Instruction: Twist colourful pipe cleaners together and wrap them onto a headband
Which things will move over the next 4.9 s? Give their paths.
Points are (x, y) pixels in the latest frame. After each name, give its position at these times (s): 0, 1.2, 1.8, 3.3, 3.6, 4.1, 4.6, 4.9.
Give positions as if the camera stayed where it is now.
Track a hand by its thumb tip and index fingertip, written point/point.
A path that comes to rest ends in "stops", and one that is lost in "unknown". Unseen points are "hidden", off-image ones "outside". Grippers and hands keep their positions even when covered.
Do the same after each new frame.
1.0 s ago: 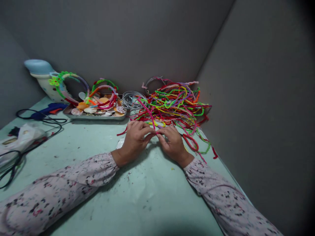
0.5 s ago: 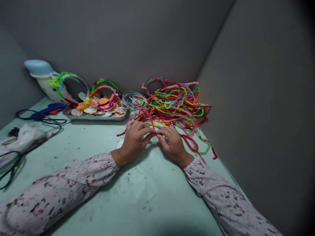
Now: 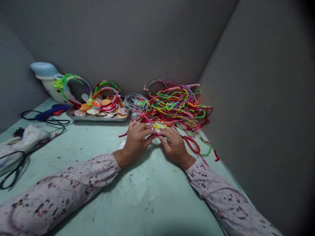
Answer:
pink pipe cleaner: (152, 124) (157, 135) (158, 135) (159, 135) (159, 134) stops
thin metal headband: (160, 135) (160, 135) (160, 135) (161, 135) (161, 134) (162, 133) (161, 126) (162, 128)
left hand: (157, 135)/(157, 133) (157, 135)/(156, 133) (157, 136)/(156, 134) (157, 134)/(156, 137) (157, 134)/(157, 137) (157, 134)/(158, 137) (149, 129)/(150, 124) (154, 139)/(159, 133)
right hand: (161, 137)/(158, 136) (160, 137)/(158, 136) (160, 137)/(159, 136) (161, 137)/(159, 136) (161, 136)/(160, 135) (162, 136)/(160, 134) (168, 131)/(166, 129) (168, 131)/(165, 129)

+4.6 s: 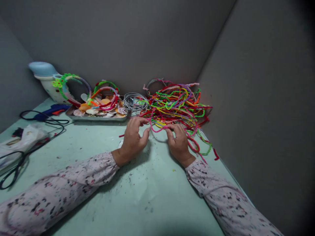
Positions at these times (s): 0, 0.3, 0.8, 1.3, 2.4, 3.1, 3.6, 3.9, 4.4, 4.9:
pink pipe cleaner: (156, 131) (158, 132) (156, 137) (155, 141) (156, 148) (153, 128) stops
thin metal headband: (160, 126) (161, 127) (160, 127) (160, 134) (159, 135) stops
left hand: (148, 129)/(149, 123) (153, 138)/(158, 133) (148, 130)/(152, 125) (156, 135)/(156, 133) (157, 137)/(155, 136) (157, 138)/(154, 138) (157, 136)/(154, 136) (156, 135)/(153, 139) stops
right hand: (168, 130)/(165, 128) (167, 130)/(165, 129) (169, 131)/(166, 130) (163, 136)/(159, 135) (161, 137)/(159, 136) (160, 139)/(158, 138) (160, 138)/(158, 137) (159, 140)/(157, 135) (159, 139)/(158, 136) (159, 139)/(158, 138)

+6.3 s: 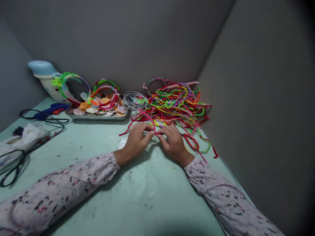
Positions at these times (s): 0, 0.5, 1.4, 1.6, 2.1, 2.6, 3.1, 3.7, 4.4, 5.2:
pink pipe cleaner: (154, 124) (155, 123) (154, 125) (154, 128) (157, 131) (157, 132) (157, 132) (155, 134) (155, 135) (154, 139)

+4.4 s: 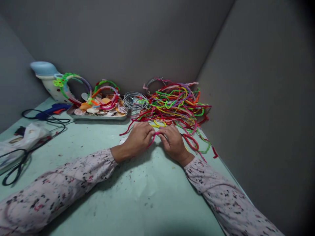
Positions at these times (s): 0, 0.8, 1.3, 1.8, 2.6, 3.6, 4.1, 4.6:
pink pipe cleaner: (155, 135) (154, 139) (154, 140) (153, 143) (154, 145) (150, 133) (150, 128) (150, 125)

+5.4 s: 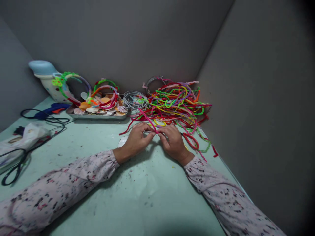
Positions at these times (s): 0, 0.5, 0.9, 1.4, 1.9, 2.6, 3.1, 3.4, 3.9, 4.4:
pink pipe cleaner: (151, 123) (152, 123) (153, 123) (153, 123) (151, 124) (152, 124) (154, 123) (154, 124) (153, 126) (157, 132)

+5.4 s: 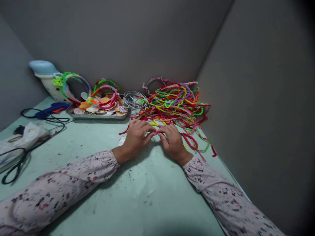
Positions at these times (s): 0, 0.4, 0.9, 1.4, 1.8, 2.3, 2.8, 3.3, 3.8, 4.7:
left hand: (156, 133)/(155, 132) (156, 133)/(155, 131) (157, 132)/(155, 132) (156, 131)/(155, 131) (156, 131)/(154, 133) (156, 130)/(154, 133) (155, 130)/(154, 136) (155, 130)/(153, 136) (155, 129)/(153, 136) (140, 120)/(140, 117)

